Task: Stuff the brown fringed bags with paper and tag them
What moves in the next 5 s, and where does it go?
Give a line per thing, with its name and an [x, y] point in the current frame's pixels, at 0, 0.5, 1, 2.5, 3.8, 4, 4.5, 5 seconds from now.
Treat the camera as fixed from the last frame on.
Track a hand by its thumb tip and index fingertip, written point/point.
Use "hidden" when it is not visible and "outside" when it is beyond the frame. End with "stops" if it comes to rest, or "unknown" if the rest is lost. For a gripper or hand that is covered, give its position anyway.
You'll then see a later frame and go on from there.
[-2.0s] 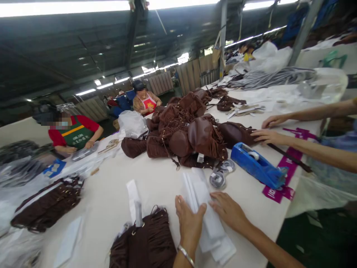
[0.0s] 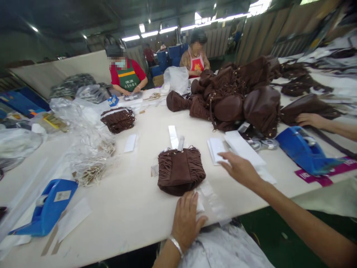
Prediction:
brown fringed bag: [180, 170] [177, 169] [179, 166] [193, 170] [197, 166] [195, 167] [194, 168] [197, 166]
long white paper strip: [174, 140] [173, 139] [174, 139] [172, 160] [177, 168] stops
left hand: [202, 218]/[197, 196] [196, 209]/[201, 199] [192, 210]/[193, 199] [184, 197]/[188, 183] [213, 198]/[208, 185] [212, 198]/[207, 187] [204, 205]/[206, 197] [190, 181]/[192, 171]
right hand: [222, 162]/[220, 153] [191, 172]/[180, 169] [197, 162]/[184, 161] [215, 170]/[205, 171] [218, 165]/[207, 160] [216, 169]/[204, 165] [212, 173]/[202, 169] [218, 180]/[223, 172]

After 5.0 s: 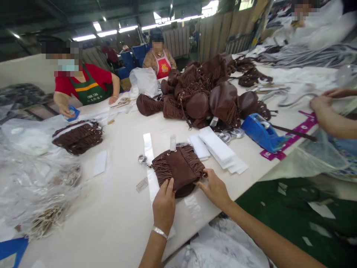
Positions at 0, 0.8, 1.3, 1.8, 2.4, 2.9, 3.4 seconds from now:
left hand: [172, 191]/[172, 179] [169, 183]/[167, 182] [170, 186]/[169, 184] [173, 184]/[168, 177] [188, 175]/[188, 176] [195, 179]/[192, 177] [170, 191]/[169, 180]
right hand: [199, 181]/[202, 171] [203, 180]/[204, 175] [202, 175]/[201, 167] [207, 179]/[201, 177] [206, 178]/[203, 177] [199, 176]/[194, 175] [201, 176]/[193, 174]

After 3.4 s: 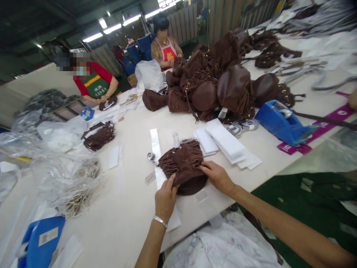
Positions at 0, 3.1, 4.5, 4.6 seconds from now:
folded white paper sheet: hidden [232, 136] [198, 192] [198, 191]
left hand: [175, 185]/[174, 175] [199, 183]/[199, 174] [190, 191]/[195, 179] [191, 193]/[194, 180]
right hand: [207, 171]/[198, 169] [250, 153]/[242, 143] [205, 192]/[199, 188] [205, 191]/[203, 187]

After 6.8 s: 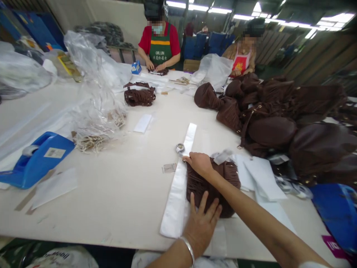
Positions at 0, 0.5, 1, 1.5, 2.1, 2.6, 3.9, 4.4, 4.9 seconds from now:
brown fringed bag: [212, 186] [214, 182] [217, 181] [223, 182] [221, 182] [221, 183] [217, 173] [218, 170] [217, 176]
left hand: [215, 220]/[223, 208] [215, 220]/[224, 208] [213, 219]/[221, 209] [231, 189]/[238, 177] unknown
right hand: [184, 157]/[192, 159] [188, 152]/[193, 155] [212, 184]/[214, 170] [216, 184]/[217, 170] [243, 175]/[239, 164] [242, 170]/[239, 169] [213, 155]/[215, 158] [215, 146]/[215, 160] [208, 157]/[212, 166]

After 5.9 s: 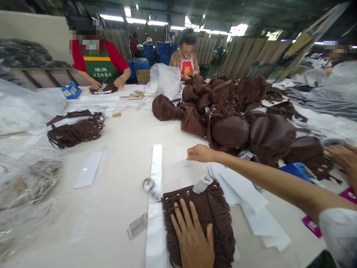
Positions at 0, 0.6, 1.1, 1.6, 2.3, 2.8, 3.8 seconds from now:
brown fringed bag: [198, 223] [200, 230] [201, 226] [196, 211] [198, 220] [201, 233] [203, 233]
clear plastic strip: [187, 165] [186, 174] [186, 174] [185, 172] [188, 170] outside outside
left hand: [212, 224]/[192, 203] [206, 229]/[191, 209] [211, 230]/[203, 211] [212, 225]/[200, 208] [208, 230]/[202, 209] [213, 237]/[205, 216] [212, 238]/[206, 217]
right hand: [192, 158]/[191, 159] [204, 215]/[196, 206] [209, 198]/[200, 196] [184, 157]/[181, 156] [199, 163]/[198, 161] outside outside

